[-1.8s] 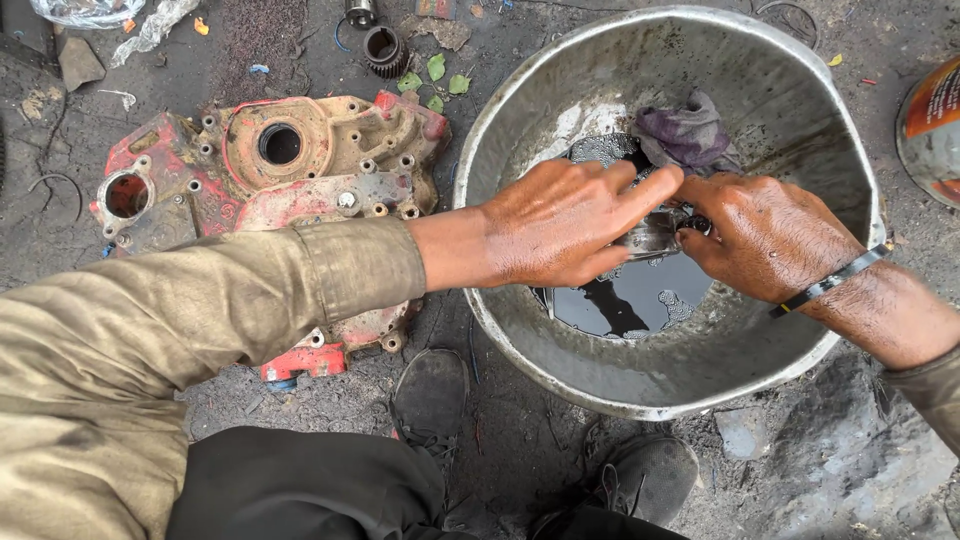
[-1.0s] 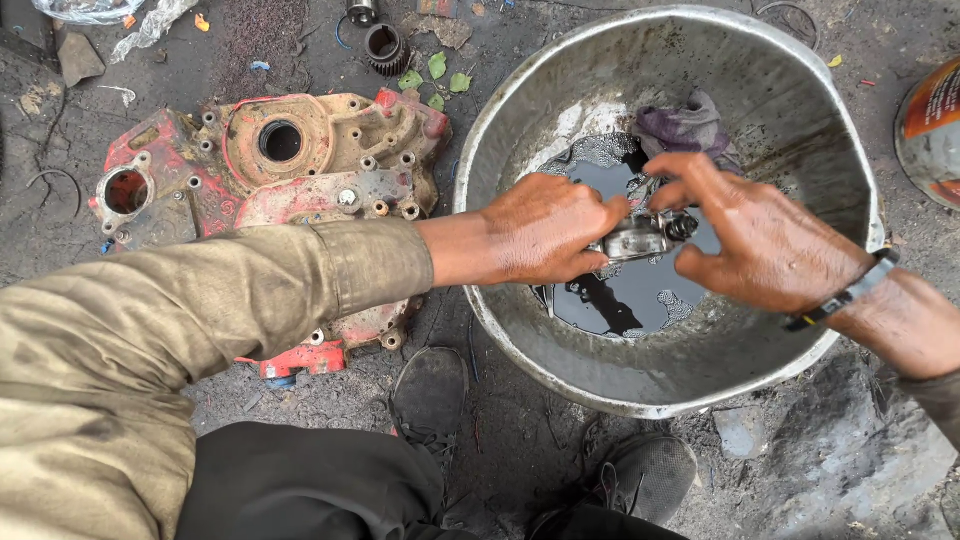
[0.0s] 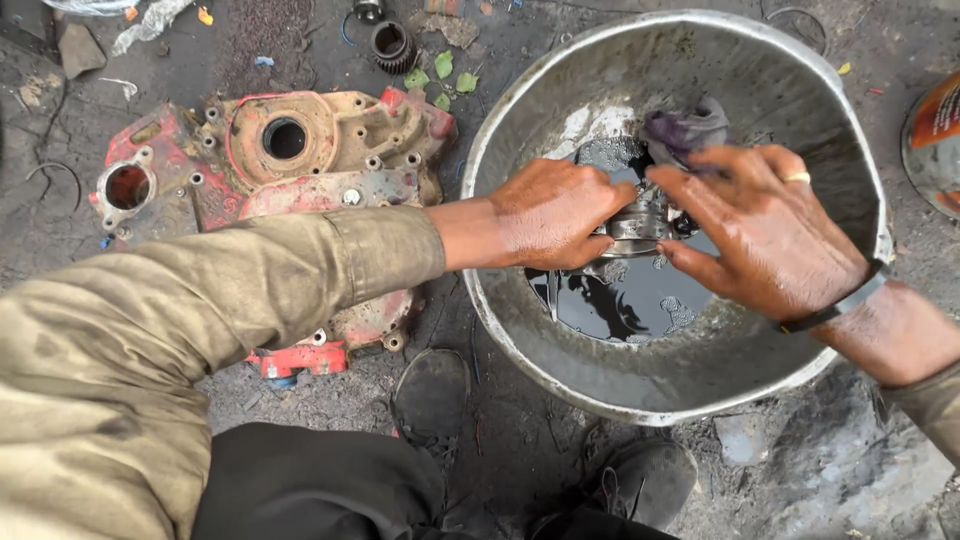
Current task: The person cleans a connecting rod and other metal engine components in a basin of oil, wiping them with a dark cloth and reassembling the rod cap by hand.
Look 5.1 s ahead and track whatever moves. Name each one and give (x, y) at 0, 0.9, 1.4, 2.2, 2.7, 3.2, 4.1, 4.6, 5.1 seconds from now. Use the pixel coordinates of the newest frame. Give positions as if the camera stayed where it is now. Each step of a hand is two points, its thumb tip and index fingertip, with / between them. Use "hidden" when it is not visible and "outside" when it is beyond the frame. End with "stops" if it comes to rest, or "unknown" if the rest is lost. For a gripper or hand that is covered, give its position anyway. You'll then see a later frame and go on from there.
metal connecting rod cap: (633, 229) (619, 244) (622, 313) (623, 262) (621, 247) (603, 243) (572, 237) (613, 223) (652, 211)
curved metal bearing shell: hidden (627, 227) (717, 196) (691, 264) stops
dark purple cloth: (686, 131) (686, 131) (686, 131) (685, 121) (659, 179) (645, 146) (612, 132) (666, 205) (707, 128)
left hand: (606, 243)/(612, 206) (597, 286)/(613, 219) (581, 318)/(608, 281) (590, 261)/(608, 230) (592, 242)/(605, 216) (581, 225)/(595, 197) (578, 205)/(569, 202) (609, 214)/(610, 212) (636, 206)/(610, 198)
right hand: (660, 257)/(654, 213) (650, 271)/(646, 210) (727, 220)/(734, 216) (679, 171)/(676, 144) (606, 247)/(586, 228) (629, 205)/(610, 158) (607, 208)/(588, 162) (661, 227)/(651, 211) (706, 135)/(710, 115)

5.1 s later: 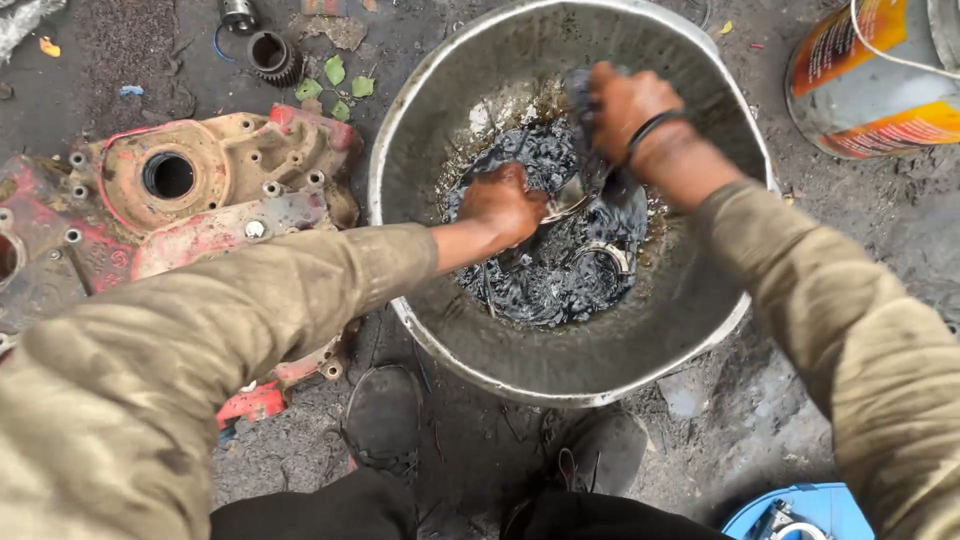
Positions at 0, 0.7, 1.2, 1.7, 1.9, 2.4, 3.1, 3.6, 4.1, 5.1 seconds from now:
metal connecting rod cap: (562, 202) (562, 201) (558, 220) (542, 234) (545, 229) (547, 200) (520, 191) (557, 215) (560, 212) (567, 258)
dark purple cloth: (593, 127) (617, 180) (602, 164) (600, 203) (609, 203) (526, 261) (607, 179) (622, 223) (591, 196) (593, 217)
left hand: (546, 200)/(521, 195) (555, 219)/(543, 197) (543, 232)/(533, 190) (533, 254)/(534, 220) (532, 232)/(542, 234) (527, 163)/(537, 162) (546, 184)/(528, 202) (537, 205)/(512, 180) (547, 218)/(521, 204) (556, 271)/(547, 253)
right hand: (601, 121)/(602, 101) (625, 198)/(624, 160) (601, 157)/(599, 147) (591, 234)/(589, 200) (603, 213)/(601, 190) (542, 275)/(523, 222) (581, 239)/(584, 194) (636, 203)/(629, 185) (587, 201)/(594, 186) (596, 229)/(597, 212)

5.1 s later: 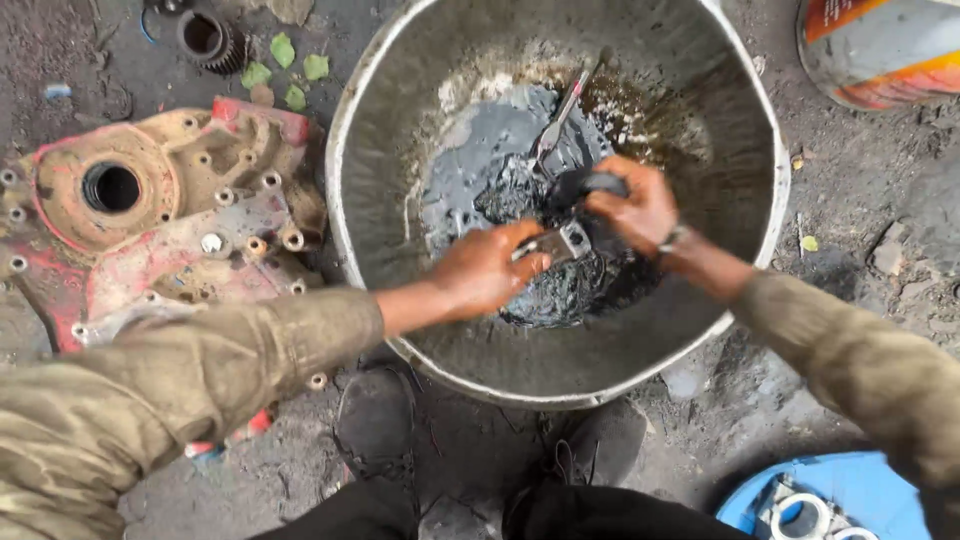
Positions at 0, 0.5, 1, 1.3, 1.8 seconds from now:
metal connecting rod cap: (557, 243) (519, 204) hidden hidden hidden
dark purple cloth: (585, 192) (536, 173) (593, 158) (554, 167) (503, 208)
steel connecting rod: hidden hidden (481, 218) (491, 190) (468, 180)
left hand: (545, 259)/(535, 238) (535, 221)/(527, 203) (513, 195)/(488, 195) (516, 120)/(493, 168) (475, 97)/(466, 143)
right hand: (590, 204)/(590, 185) (545, 173)/(546, 156) (594, 168)/(593, 129) (546, 187)/(549, 160) (512, 245)/(498, 220)

